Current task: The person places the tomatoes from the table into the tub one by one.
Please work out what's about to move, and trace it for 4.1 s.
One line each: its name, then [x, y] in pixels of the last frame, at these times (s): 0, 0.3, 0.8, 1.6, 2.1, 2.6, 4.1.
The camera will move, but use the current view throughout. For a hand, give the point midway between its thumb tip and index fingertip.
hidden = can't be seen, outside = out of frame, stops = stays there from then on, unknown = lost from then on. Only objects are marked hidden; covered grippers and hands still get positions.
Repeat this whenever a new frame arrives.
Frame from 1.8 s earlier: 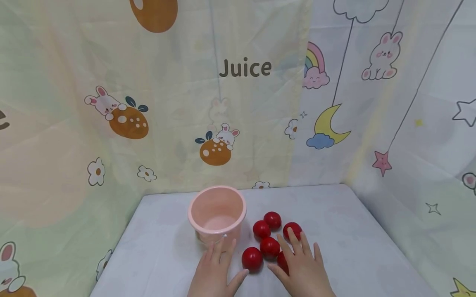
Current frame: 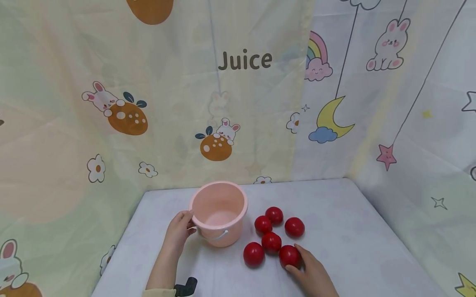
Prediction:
red tomato: [289, 257] [290, 256] [293, 252] [284, 205] [258, 188] [230, 184] [211, 212]
right hand: [291, 260] [292, 259] [296, 255] [289, 206] [261, 189] [232, 183] [213, 213]

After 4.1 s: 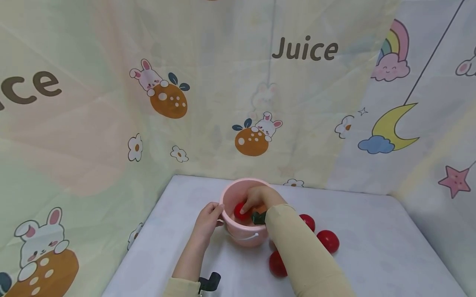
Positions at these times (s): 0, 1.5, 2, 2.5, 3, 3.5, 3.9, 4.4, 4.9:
red tomato: [327, 242] [327, 242] [327, 242] [327, 242] [327, 240] [328, 240] [329, 241] [336, 228] [334, 214]
right hand: [243, 212] [268, 183] [324, 201] [333, 232] [330, 239] [330, 239] [331, 240] [339, 228] [338, 213]

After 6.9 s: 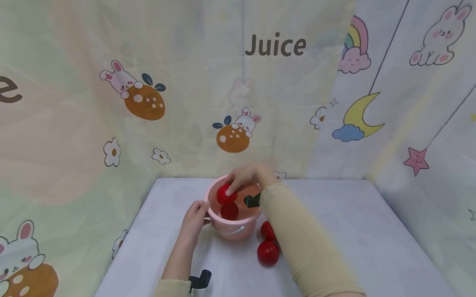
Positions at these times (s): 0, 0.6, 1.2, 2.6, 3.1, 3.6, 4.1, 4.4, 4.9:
red tomato: [226, 194] [228, 210] stops
red tomato: [290, 214] [290, 214] [290, 214] [290, 214] [290, 213] [291, 213] [291, 212] [291, 203] [284, 179]
right hand: [225, 193] [219, 209] [218, 201] [292, 205] [291, 211] [292, 211] [292, 210] [293, 202] [285, 179]

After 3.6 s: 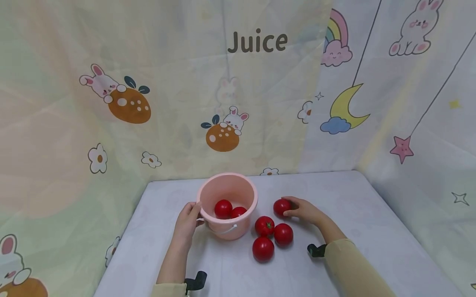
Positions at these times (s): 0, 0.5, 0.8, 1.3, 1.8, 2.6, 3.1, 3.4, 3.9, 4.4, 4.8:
red tomato: [283, 208] [283, 208] [283, 198] [274, 175] [248, 170] [218, 191] [216, 200] [217, 204] [224, 207] stops
right hand: [284, 207] [284, 205] [285, 197] [275, 174] [250, 169] [219, 190] [216, 201] [216, 205] [215, 203] [214, 199] [226, 183]

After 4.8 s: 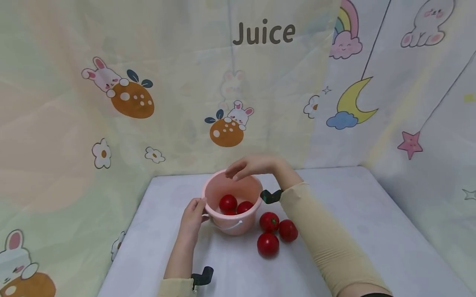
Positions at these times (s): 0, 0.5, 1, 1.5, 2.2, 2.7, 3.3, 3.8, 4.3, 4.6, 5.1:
red tomato: [288, 230] [288, 230] [288, 230] [290, 231] [291, 231] [292, 231] [299, 220] [299, 201] [289, 178] [279, 172] [257, 169]
right hand: [231, 179] [282, 199] [291, 228] [290, 230] [291, 230] [293, 230] [300, 220] [300, 200] [289, 177] [280, 171] [257, 168]

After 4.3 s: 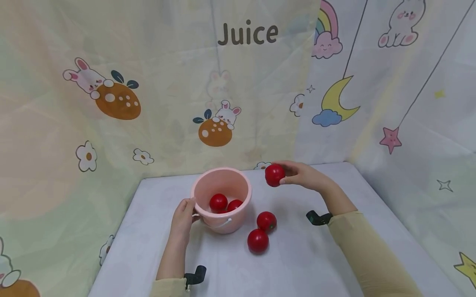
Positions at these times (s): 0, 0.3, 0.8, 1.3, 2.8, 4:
red tomato: [275, 175] [266, 170] [244, 167] [223, 173] [213, 199] [209, 205]
right hand: [276, 174] [267, 169] [244, 166] [223, 173] [212, 200] [227, 171]

